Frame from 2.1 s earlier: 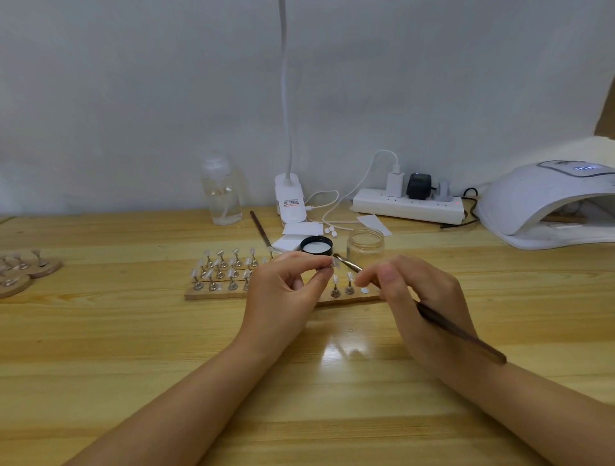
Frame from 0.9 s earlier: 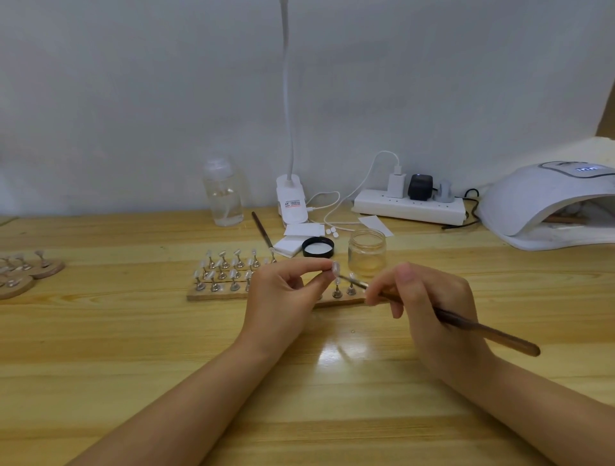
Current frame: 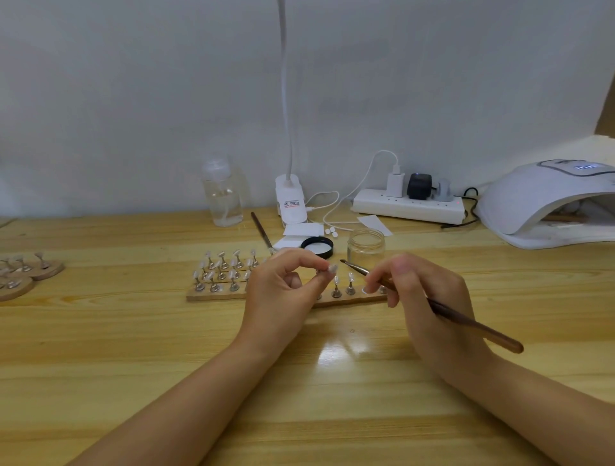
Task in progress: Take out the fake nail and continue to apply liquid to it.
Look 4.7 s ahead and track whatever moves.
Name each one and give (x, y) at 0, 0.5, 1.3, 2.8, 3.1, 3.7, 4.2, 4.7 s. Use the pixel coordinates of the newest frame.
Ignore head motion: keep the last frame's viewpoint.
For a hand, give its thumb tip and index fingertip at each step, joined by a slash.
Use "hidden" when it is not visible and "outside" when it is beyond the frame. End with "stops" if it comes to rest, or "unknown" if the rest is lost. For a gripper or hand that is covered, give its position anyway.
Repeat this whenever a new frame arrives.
brown nail brush: (432, 306) (426, 306) (437, 310) (407, 288) (405, 293) (427, 289) (416, 295) (465, 250)
fake nail on metal stand: (332, 270) (332, 269) (331, 266) (366, 276) (365, 284) stops
fake nail on metal stand: (382, 289) (382, 289) (382, 289) (382, 289) (382, 289) (386, 281) (370, 269) (345, 259)
left hand: (334, 271)/(334, 272) (335, 271)/(332, 274) (334, 269)/(334, 268) (352, 292)/(340, 243) (345, 295)/(337, 246) (342, 296)/(335, 252) (356, 289)/(357, 256) (343, 269)/(347, 256)
right hand: (396, 257)/(364, 283) (387, 259)/(357, 284) (393, 254)/(361, 280) (362, 278)/(367, 266) (358, 284)/(361, 272) (379, 282)/(385, 276) (360, 276)/(368, 263) (425, 212)/(396, 217)

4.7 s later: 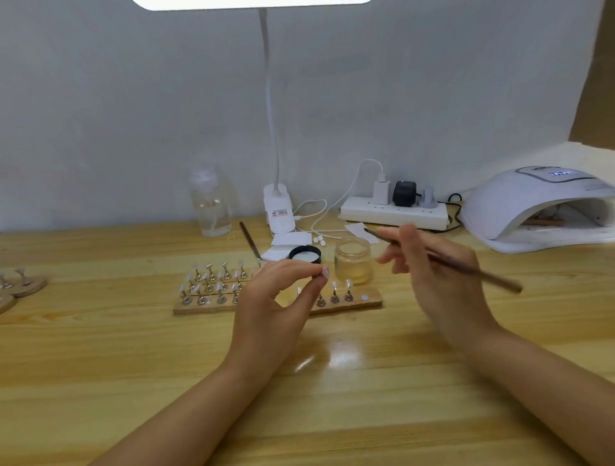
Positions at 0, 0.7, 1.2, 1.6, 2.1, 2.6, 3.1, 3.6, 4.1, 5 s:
brown nail brush: (443, 259) (374, 218) (414, 198) (443, 231) (412, 309) (424, 313) (412, 308) (425, 303) (415, 310) (396, 302)
fake nail on metal stand: (325, 273) (308, 262) (311, 265) (316, 267) (321, 273) (321, 274) (320, 273) (319, 281) (321, 279) (301, 266)
left hand: (328, 279)/(331, 267) (313, 269)/(319, 256) (315, 271)/(321, 259) (318, 275)/(324, 262) (320, 278)/(329, 265) (322, 280)/(330, 267) (322, 279)/(331, 267) (325, 280)/(323, 284) (324, 282)/(325, 280) (305, 267)/(301, 272)
right hand: (404, 223)/(377, 227) (337, 220)/(361, 234) (380, 189)/(396, 211) (401, 198)/(394, 224) (375, 259)/(341, 279) (379, 263)/(349, 294) (375, 257)/(344, 278) (388, 258)/(355, 282) (376, 264)/(345, 290) (353, 266)/(334, 300)

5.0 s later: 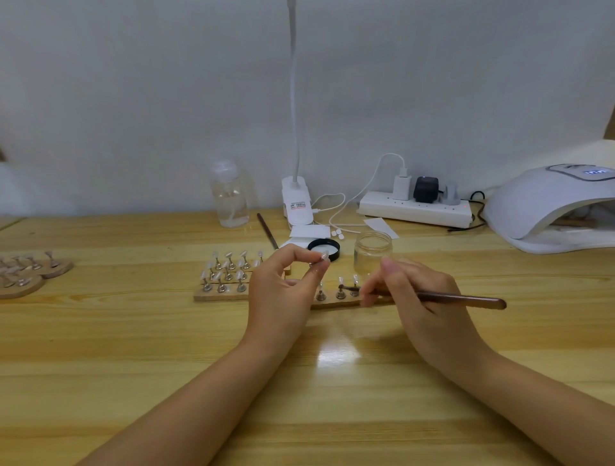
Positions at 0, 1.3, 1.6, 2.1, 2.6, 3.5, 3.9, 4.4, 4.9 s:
brown nail brush: (424, 296) (433, 304) (428, 302) (434, 302) (434, 302) (432, 299) (444, 300) (431, 301) (432, 301)
fake nail on metal stand: (324, 258) (335, 267) (336, 267) (336, 267) (338, 260) (339, 263) stops
left hand: (328, 258)/(325, 263) (338, 266)/(338, 268) (338, 268)/(337, 269) (338, 267)/(337, 271) (341, 266)/(347, 256) stops
right hand: (380, 258)/(358, 292) (395, 258)/(359, 285) (395, 258)/(358, 282) (398, 257)/(360, 277) (401, 255)/(361, 272) (401, 256)/(363, 276) stops

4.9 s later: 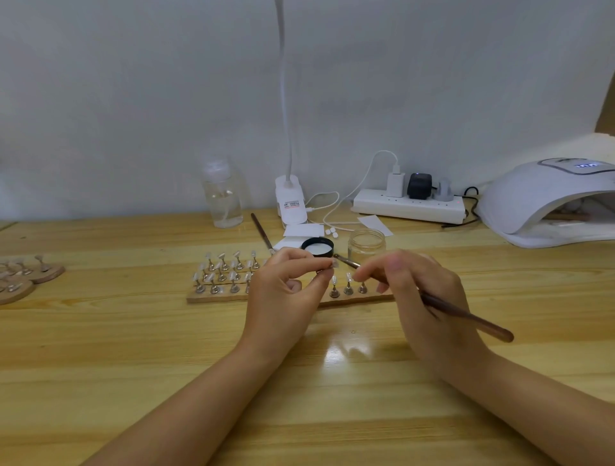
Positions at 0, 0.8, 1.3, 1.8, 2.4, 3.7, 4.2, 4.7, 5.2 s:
brown nail brush: (424, 298) (435, 300) (439, 299) (432, 297) (432, 294) (438, 295) (429, 297) (438, 294) (406, 303)
fake nail on metal stand: (333, 263) (333, 263) (332, 265) (333, 265) (333, 266) (333, 267) (335, 267) (336, 266) (352, 277)
left hand: (334, 266)/(341, 255) (336, 269)/(342, 257) (336, 270)/(342, 260) (339, 271)/(342, 259) (343, 274)/(345, 261) (337, 269)/(345, 261) (337, 270)/(345, 259) (339, 271)/(346, 261) (357, 285)/(366, 272)
right hand: (393, 250)/(355, 277) (400, 251)/(361, 277) (400, 253)/(362, 290) (394, 254)/(356, 279) (398, 251)/(360, 279) (400, 251)/(362, 287) (397, 252)/(358, 281) (396, 250)/(365, 266) (346, 285)/(356, 262)

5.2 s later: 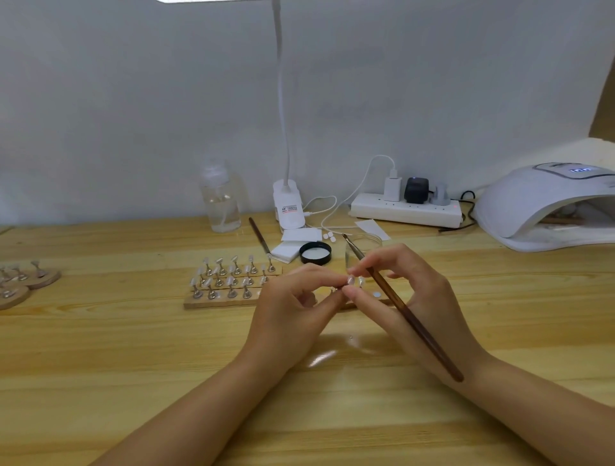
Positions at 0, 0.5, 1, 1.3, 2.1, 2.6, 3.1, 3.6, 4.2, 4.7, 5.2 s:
brown nail brush: (403, 307) (417, 293) (411, 296) (448, 290) (448, 307) (451, 303) (457, 295) (452, 288) (438, 301) (417, 308) (432, 308)
fake nail on metal stand: (349, 282) (373, 272) (375, 286) (374, 283) (371, 280) (370, 281) (371, 280) (371, 281) hidden hidden hidden
left hand: (354, 290)/(362, 277) (343, 281)/(342, 255) (350, 302)/(330, 257) (339, 301)/(335, 272) (338, 303)/(339, 288) (339, 302)/(338, 287) (339, 302)/(339, 289) (339, 302)/(339, 289) (339, 303)/(338, 287) (343, 303)/(340, 282) (344, 302)/(345, 281)
right hand: (343, 290)/(353, 267) (366, 274)/(374, 257) (371, 281)/(374, 269) (396, 246)/(386, 270) (390, 258)/(368, 292) (392, 256)/(370, 288) (405, 255)/(378, 294) (412, 245)/(385, 280) (381, 263)/(362, 299) (364, 266)/(345, 295) (372, 265)/(350, 302)

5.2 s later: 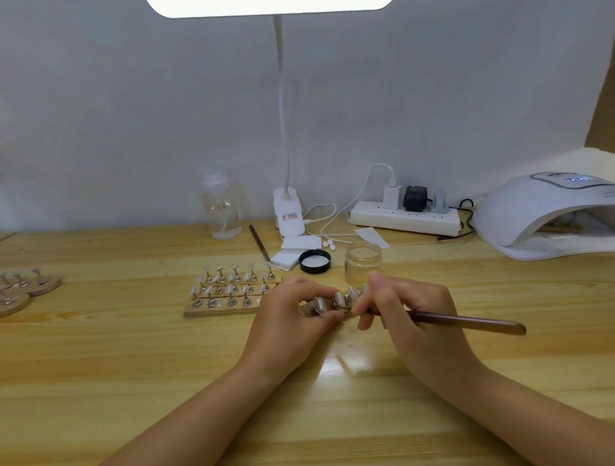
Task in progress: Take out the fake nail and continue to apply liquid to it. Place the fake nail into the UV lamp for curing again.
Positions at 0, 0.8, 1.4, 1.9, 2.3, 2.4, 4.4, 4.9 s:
brown nail brush: (430, 318) (418, 325) (457, 287) (407, 308) (399, 306) stops
fake nail on metal stand: hidden hidden (362, 286) (362, 281) (368, 280) (374, 275) (606, 233) outside
fake nail on metal stand: hidden hidden (377, 283) (380, 278) (387, 277) (394, 272) outside outside
wooden nail holder strip: (344, 305) (338, 305) (345, 299) (347, 295) (352, 292) (356, 287) (586, 236) outside
wooden nail holder strip: (559, 229) (559, 229) (559, 229) (559, 229) (559, 229) (559, 229) hidden outside
left hand: (344, 310)/(344, 289) (348, 309)/(348, 292) (345, 308)/(347, 291) (343, 305)/(340, 278) (346, 305)/(344, 272) (354, 303)/(348, 264) (565, 235)/(604, 234) (605, 234)/outside
right hand: (371, 275)/(349, 312) (358, 280)/(336, 315) (401, 239)/(397, 252) (395, 280)/(371, 266) (398, 274)/(377, 274) (400, 262)/(388, 276) unknown

